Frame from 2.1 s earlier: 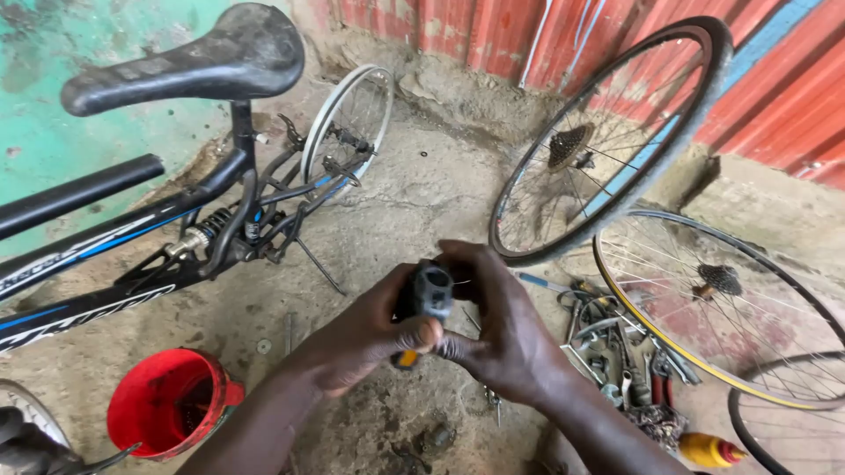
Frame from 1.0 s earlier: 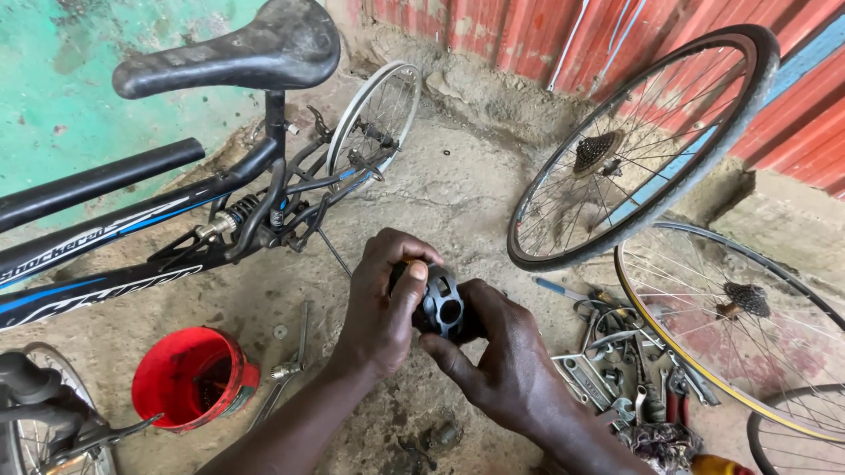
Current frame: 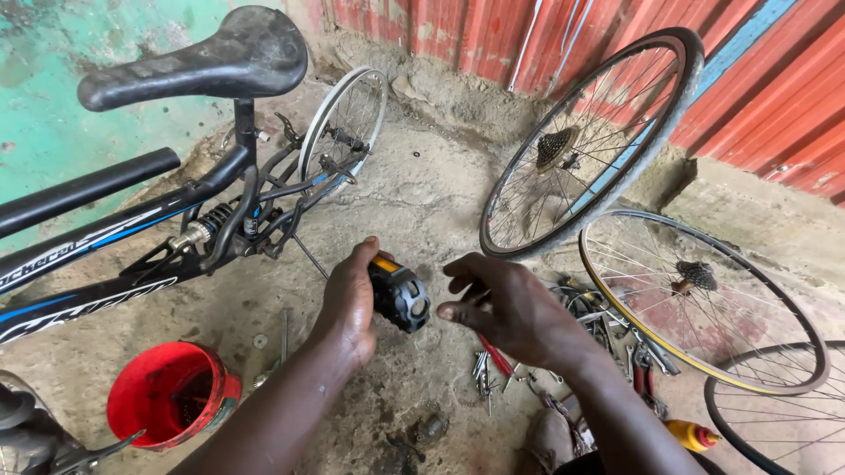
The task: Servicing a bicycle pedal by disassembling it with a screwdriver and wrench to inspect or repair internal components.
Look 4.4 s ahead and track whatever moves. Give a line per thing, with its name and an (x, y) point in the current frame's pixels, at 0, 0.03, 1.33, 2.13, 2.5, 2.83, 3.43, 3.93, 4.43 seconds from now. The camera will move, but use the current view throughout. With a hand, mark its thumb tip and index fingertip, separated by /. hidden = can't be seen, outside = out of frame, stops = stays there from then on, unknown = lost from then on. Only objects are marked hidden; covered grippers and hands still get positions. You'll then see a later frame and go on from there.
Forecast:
black pedal with orange reflector: (399, 293) (402, 294) outside (315, 294) (271, 275) (307, 278) (328, 273) (314, 274) (298, 265)
thin black-handled screwdriver: hidden hidden hidden (413, 327) (370, 339) (375, 331) (397, 325) (392, 339) (383, 344)
left hand: (374, 242)/(390, 263) (377, 242)/(392, 264) outside (281, 243)/(308, 261) (226, 232)/(253, 245) (282, 217)/(310, 246) (296, 208)/(329, 236) (273, 213)/(308, 242) (251, 202)/(296, 232)
right hand: (445, 306)/(447, 276) (452, 305)/(450, 276) outside (400, 332)/(397, 323) (376, 344)/(367, 340) (381, 335)/(371, 325) (408, 327)/(398, 326) (382, 359)/(373, 327) (375, 351)/(352, 320)

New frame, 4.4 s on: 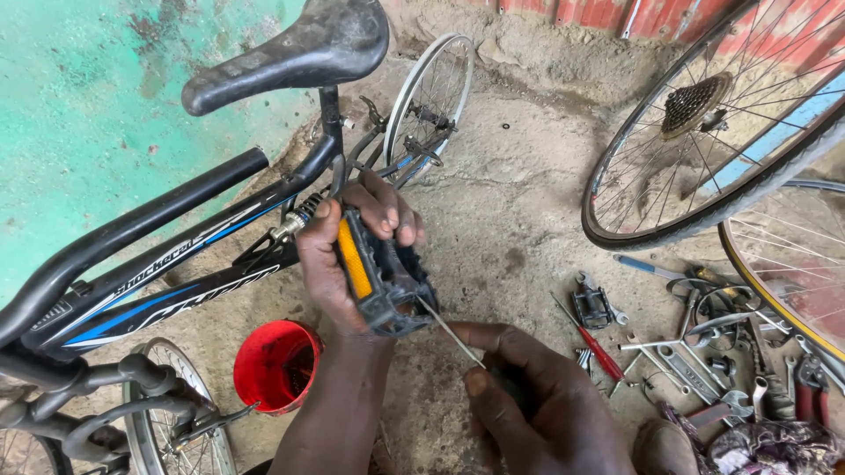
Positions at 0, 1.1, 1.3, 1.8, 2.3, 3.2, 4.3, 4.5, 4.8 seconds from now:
black pedal with orange reflector: (383, 274) (406, 250) (412, 252) (416, 255) (426, 262) (427, 265) (424, 275) stops
thin black-handled screwdriver: (478, 362) (490, 309) (490, 306) (488, 312) (490, 309) (499, 302) (482, 317) stops
left hand: (332, 205)/(379, 237) (352, 196)/(415, 196) (361, 193)/(424, 198) (364, 195)/(428, 196) (374, 208)/(431, 209) (392, 201)/(436, 212) (381, 223)/(423, 238) (385, 225)/(424, 238) (386, 228)/(423, 242)
right hand: (469, 371)/(442, 330) (486, 326)/(470, 296) (497, 317)/(471, 298) (499, 316)/(465, 307) (499, 318)/(468, 291) (505, 303)/(465, 296) (492, 323)/(461, 304) stops

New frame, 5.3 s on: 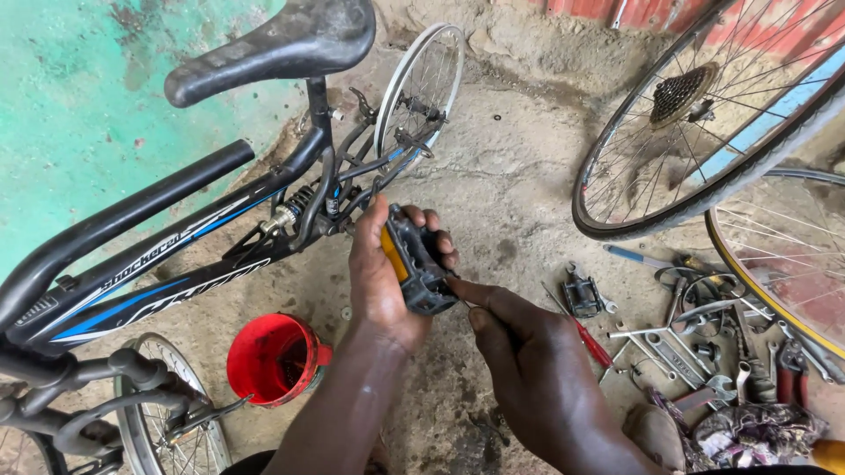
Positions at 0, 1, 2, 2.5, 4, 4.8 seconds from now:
black pedal with orange reflector: (417, 261) (417, 266) (407, 271) (436, 267) (456, 267) (448, 299)
thin black-handled screwdriver: (470, 306) (480, 317) (508, 309) (525, 294) (522, 290) (534, 312)
left hand: (380, 199)/(416, 222) (375, 201)/(410, 216) (383, 202)/(424, 228) (394, 210)/(434, 236) (428, 207)/(459, 240) (409, 232)/(431, 267)
right hand: (477, 317)/(449, 290) (478, 319)/(455, 287) (505, 323)/(470, 293) (470, 321)/(483, 289) (515, 294)/(498, 286) (513, 313)/(503, 306)

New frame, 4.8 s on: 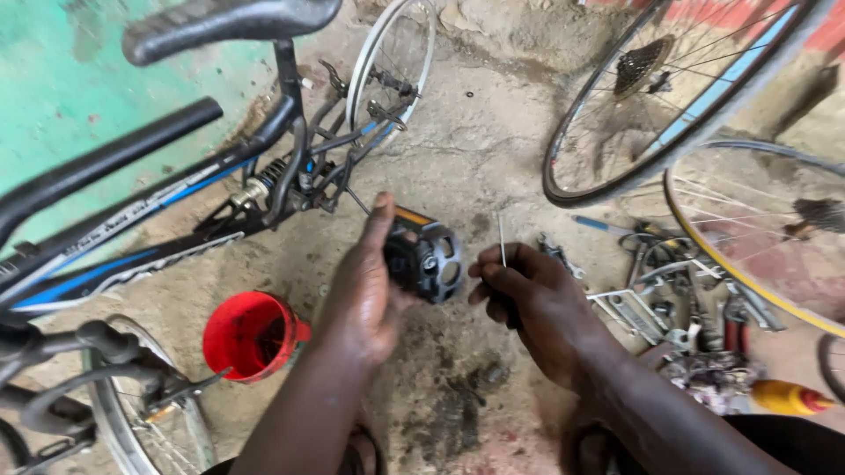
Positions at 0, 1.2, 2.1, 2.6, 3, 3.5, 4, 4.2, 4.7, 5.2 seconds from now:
black pedal with orange reflector: (422, 256) (444, 296) (445, 277) (445, 277) (445, 277) (445, 277) hidden hidden hidden hidden
black pedal with orange reflector: (553, 256) (553, 256) (544, 259) (468, 273) (480, 267) (415, 163) (370, 184) (357, 177) (372, 171) (363, 166)
thin black-handled screwdriver: (504, 267) (504, 305) (567, 264) (513, 266) (502, 285) (500, 186) (430, 230) (437, 229) stops
left hand: (382, 188)/(406, 227) (438, 293)/(437, 300) (472, 299)/(468, 316) (456, 260)/(476, 281) (447, 256)/(474, 271) (373, 133)/(413, 140) (320, 160)/(363, 157) (316, 159)/(352, 145) (318, 154)/(367, 134) (295, 144)/(371, 121)
right hand: (485, 268)/(476, 263) (492, 304)/(495, 314) (557, 266)/(562, 270) (506, 266)/(495, 268) (482, 289)/(490, 280) (497, 194)/(477, 175) (438, 245)/(435, 234) (441, 245)/(443, 230) (434, 237)/(440, 237) (442, 234)/(446, 245)

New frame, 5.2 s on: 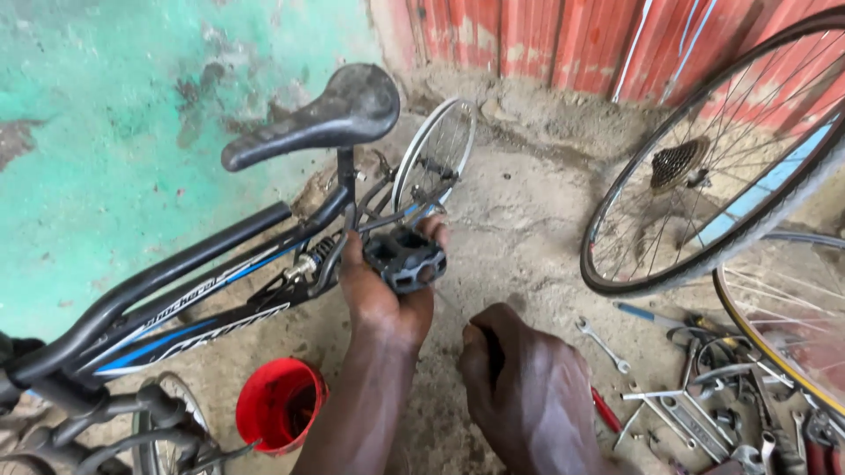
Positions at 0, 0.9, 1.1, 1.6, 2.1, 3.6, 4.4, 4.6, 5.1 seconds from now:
black pedal with orange reflector: (404, 259) (427, 261) (425, 262) (432, 265) (434, 263) (447, 264) (436, 265) (439, 264) (413, 249)
thin black-handled screwdriver: (465, 323) (477, 310) (471, 310) (468, 303) (465, 314) (463, 311) (481, 306) (477, 307) (469, 308)
left hand: (346, 237)/(414, 218) (397, 224)/(413, 235) (395, 226)/(409, 236) (398, 229)/(411, 235) (415, 226)/(426, 232) (419, 227)/(417, 253) (406, 209)/(411, 233) (413, 214)/(415, 228) (374, 213)/(371, 214)
right hand: (472, 335)/(476, 344) (477, 321)/(477, 308) (475, 321)/(476, 325) (475, 316)/(485, 337) (469, 321)/(479, 349) (474, 321)/(450, 316) (487, 310)/(474, 328) (482, 313)/(465, 327) (476, 318)/(449, 323)

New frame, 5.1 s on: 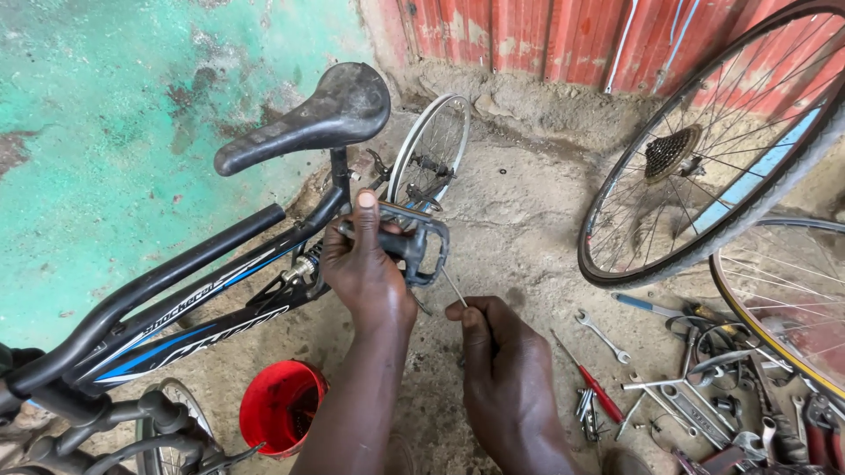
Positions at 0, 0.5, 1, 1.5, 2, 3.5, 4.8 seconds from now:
black pedal with orange reflector: (407, 245) (410, 249) (421, 252) (430, 258) (429, 263) (428, 255) (447, 231)
thin black-handled screwdriver: (462, 302) (458, 307) (457, 302) (460, 305) (453, 306) (456, 296) (489, 266)
left hand: (366, 211)/(364, 212) (364, 202)/(376, 218) (378, 201)/(387, 221) (406, 202)/(399, 228) (407, 216)/(395, 227) (402, 206)/(393, 231) (455, 240)/(430, 222)
right hand: (469, 312)/(443, 317) (464, 317)/(454, 319) (465, 311)/(452, 323) (466, 313)/(447, 323) (466, 315)/(441, 327) (466, 309)/(440, 317) (494, 279)/(481, 290)

